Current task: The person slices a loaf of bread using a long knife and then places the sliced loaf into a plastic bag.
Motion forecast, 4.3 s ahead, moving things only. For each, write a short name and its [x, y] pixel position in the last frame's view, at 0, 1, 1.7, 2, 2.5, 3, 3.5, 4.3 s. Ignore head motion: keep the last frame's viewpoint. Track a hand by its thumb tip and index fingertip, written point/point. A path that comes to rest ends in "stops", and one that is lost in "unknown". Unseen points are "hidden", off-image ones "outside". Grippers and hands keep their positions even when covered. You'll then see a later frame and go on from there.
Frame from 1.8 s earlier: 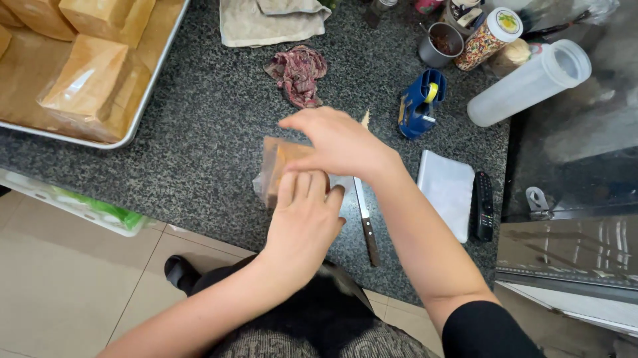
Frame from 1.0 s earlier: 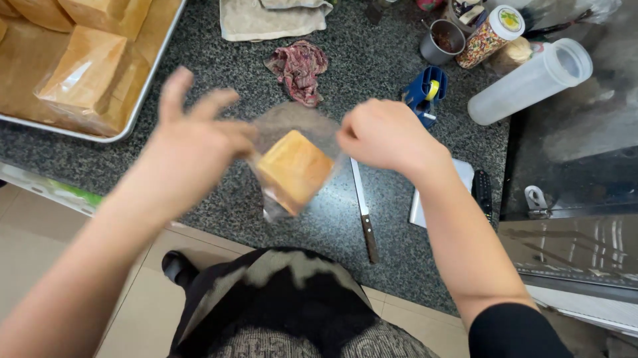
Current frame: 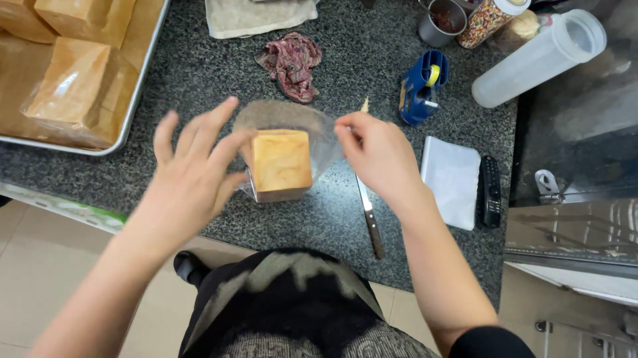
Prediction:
left hand: [245, 181]/[250, 132] [259, 166]/[250, 144] [247, 170]/[256, 146] [253, 171]/[249, 145] [267, 173]/[256, 144] [261, 164]/[258, 145] [264, 162]/[256, 139] [262, 160]/[254, 139]
right hand: [340, 130]/[340, 126] [299, 161]/[312, 139] [305, 170]/[326, 144] [318, 169]/[322, 145] [301, 174]/[324, 147] [306, 162]/[316, 139] stops

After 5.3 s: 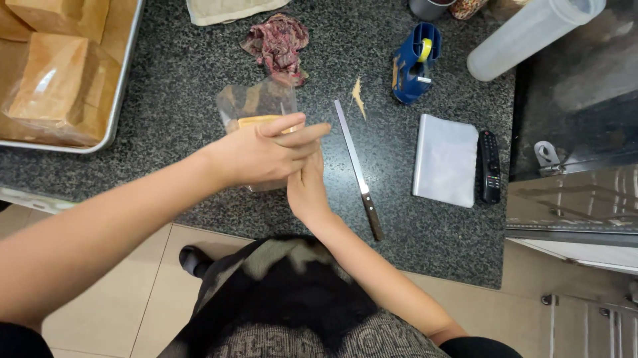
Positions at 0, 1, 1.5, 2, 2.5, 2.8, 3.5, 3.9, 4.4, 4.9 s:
right hand: [290, 155]/[301, 127] [298, 148]/[302, 122] [296, 152]/[299, 128] [291, 152]/[301, 125] [250, 173]/[239, 172] [250, 171]/[247, 166] [247, 136]/[244, 127] [273, 36]/[267, 18] [280, 158]/[308, 119] [290, 150]/[297, 120]

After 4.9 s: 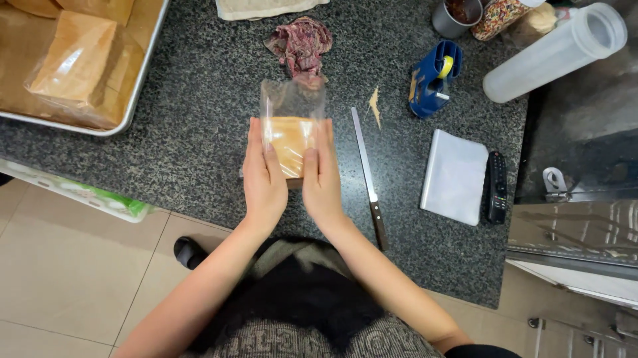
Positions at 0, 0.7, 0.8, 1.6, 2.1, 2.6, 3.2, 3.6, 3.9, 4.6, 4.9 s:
left hand: [266, 145]/[256, 121] [288, 172]/[269, 134] [289, 175]/[273, 137] [300, 186]/[296, 147] [297, 195]/[298, 152] [299, 196]/[307, 153] stops
right hand: [310, 151]/[319, 122] [289, 174]/[293, 140] [287, 176]/[290, 141] [296, 172]/[332, 134] [308, 168]/[342, 128] [314, 127]/[325, 95] [290, 125]/[277, 103] [294, 121]/[281, 94] [287, 99]/[278, 95] [296, 113]/[290, 73] [316, 101]/[297, 90]

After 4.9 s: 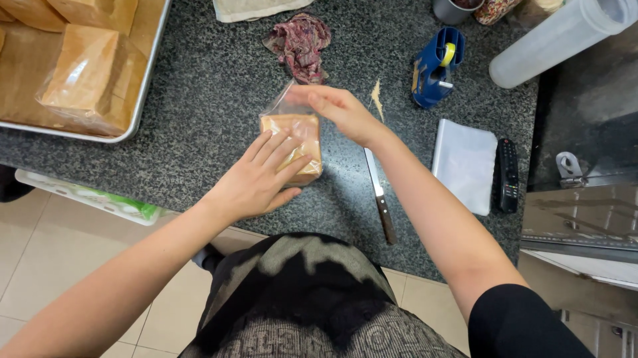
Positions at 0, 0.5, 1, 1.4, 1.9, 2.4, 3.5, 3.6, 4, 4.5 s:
left hand: [300, 193]/[308, 153] [299, 194]/[307, 153] [299, 194]/[310, 156] [300, 193]/[310, 157] [299, 190]/[313, 153] [295, 189]/[310, 154] [286, 185]/[290, 131] [287, 184]/[291, 139] [296, 176]/[294, 146] [297, 182]/[299, 157]
right hand: [309, 100]/[291, 89] [297, 125]/[283, 101] [288, 125]/[276, 114] [285, 122]/[276, 116] [281, 121]/[269, 115] [292, 137]/[276, 125] [299, 183]/[288, 154] [300, 184]/[290, 164] [317, 171]/[305, 164] [300, 170]/[302, 123]

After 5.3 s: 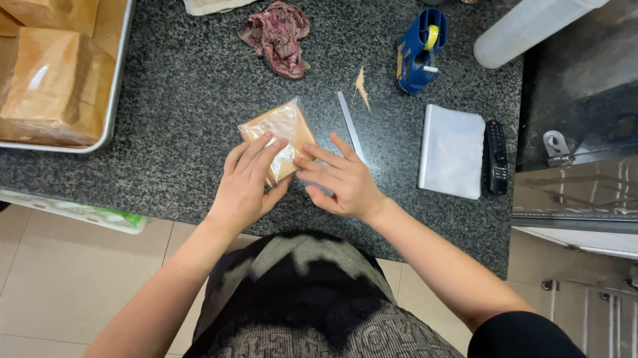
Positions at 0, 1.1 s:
right hand: [307, 186]/[300, 175] [434, 47]/[429, 52]

